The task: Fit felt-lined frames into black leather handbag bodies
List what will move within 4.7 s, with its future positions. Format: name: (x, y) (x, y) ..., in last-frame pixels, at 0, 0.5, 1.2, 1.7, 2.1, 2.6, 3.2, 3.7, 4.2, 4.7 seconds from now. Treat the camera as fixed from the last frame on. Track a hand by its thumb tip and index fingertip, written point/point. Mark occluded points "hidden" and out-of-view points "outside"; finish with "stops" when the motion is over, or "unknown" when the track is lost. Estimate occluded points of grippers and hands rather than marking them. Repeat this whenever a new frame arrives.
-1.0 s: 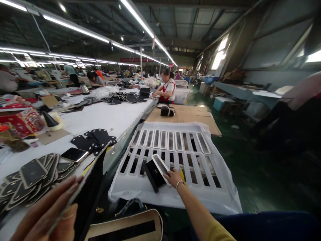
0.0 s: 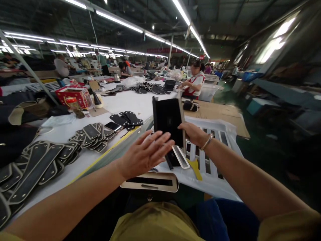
long felt-lined frame with black lining: (169, 125) (163, 154) (150, 159) (152, 159) (156, 157) (158, 160) (155, 168) (147, 171) (143, 183) (143, 180)
black leather handbag body: (149, 189) (149, 189) (148, 190) (148, 190) (148, 193) (148, 192) (142, 192) (142, 192) (137, 197) (137, 192)
left hand: (162, 158)/(173, 144) (126, 176)/(117, 169) (127, 177)/(126, 180) (133, 175)/(128, 165) (150, 175)/(148, 176) (146, 174)/(146, 171) (119, 168)/(117, 165) (121, 180)/(121, 173) (121, 177)/(122, 172) (123, 178)/(125, 174)
right hand: (177, 127)/(177, 129) (170, 152)/(168, 139) (162, 163)/(162, 149) (166, 163)/(165, 148) (168, 163)/(169, 148) (168, 168)/(168, 152) (168, 175)/(160, 161) (158, 175)/(147, 165) (152, 190)/(140, 177) (154, 188)/(140, 175)

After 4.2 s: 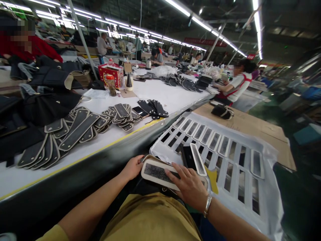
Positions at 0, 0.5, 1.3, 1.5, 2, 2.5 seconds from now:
long felt-lined frame with black lining: (168, 176) (167, 173) (164, 169) stops
black leather handbag body: (160, 187) (161, 182) (160, 178) stops
left hand: (146, 162)/(146, 157) (148, 163)/(149, 160) (147, 163)/(148, 160) (147, 164)/(148, 161) (149, 161)/(148, 161) (149, 162)/(147, 168)
right hand: (176, 186)/(167, 169) (177, 184)/(165, 167) (168, 182)/(164, 165) stops

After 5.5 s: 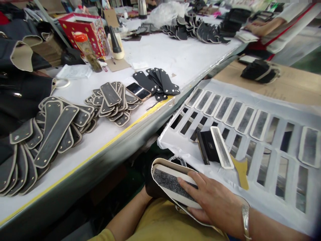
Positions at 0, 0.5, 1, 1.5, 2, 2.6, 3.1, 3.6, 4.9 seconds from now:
right hand: (191, 207)/(179, 180) (191, 208)/(180, 180) (190, 210)/(179, 182) (192, 211)/(181, 184) stops

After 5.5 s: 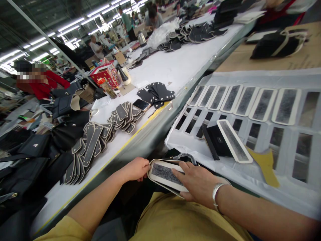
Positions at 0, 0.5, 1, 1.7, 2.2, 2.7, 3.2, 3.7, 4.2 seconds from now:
long felt-lined frame with black lining: (175, 178) (174, 177) (173, 175) (171, 175) (177, 187) (182, 184) (182, 184) (181, 185) (184, 184)
black leather handbag body: (170, 187) (169, 186) (168, 185) (166, 183) (176, 193) (181, 195) (181, 190) (183, 180) (185, 174)
left hand: (151, 167)/(146, 173) (150, 161)/(146, 171) (150, 165)/(148, 168) (154, 164)/(147, 168) (154, 168)/(148, 170) (154, 168)/(151, 172) (154, 172)/(155, 168) (203, 218)/(211, 194) (205, 220)/(214, 192)
right hand: (182, 192)/(173, 171) (183, 192)/(174, 171) (183, 191)/(173, 170) (182, 190)/(172, 169) (177, 205)/(168, 164) (223, 197)/(229, 200) (224, 196)/(228, 200) (228, 193)/(224, 194) (224, 188)/(232, 192)

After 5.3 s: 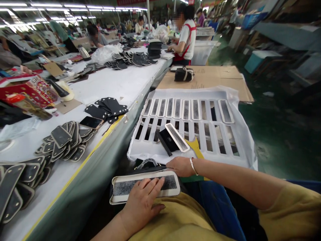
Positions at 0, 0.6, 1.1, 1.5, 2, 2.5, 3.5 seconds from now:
black leather handbag body: (146, 175) (148, 175) (146, 176) (145, 176) (141, 180) stops
left hand: (164, 206)/(163, 179) (163, 204)/(166, 181) (160, 202)/(164, 181) (161, 202)/(165, 180) (162, 203)/(164, 182) (159, 205)/(164, 182) (159, 198)/(165, 183)
right hand: (166, 171)/(171, 174) (170, 171)/(176, 171) (172, 173)/(177, 174) (168, 171)/(175, 171) (170, 171)/(182, 180) (167, 194)/(172, 209) (176, 199)/(179, 213)

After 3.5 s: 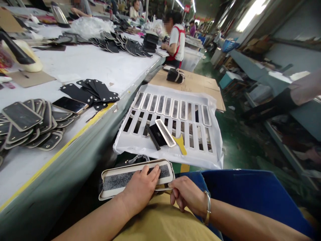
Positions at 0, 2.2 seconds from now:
black leather handbag body: (137, 171) (142, 167)

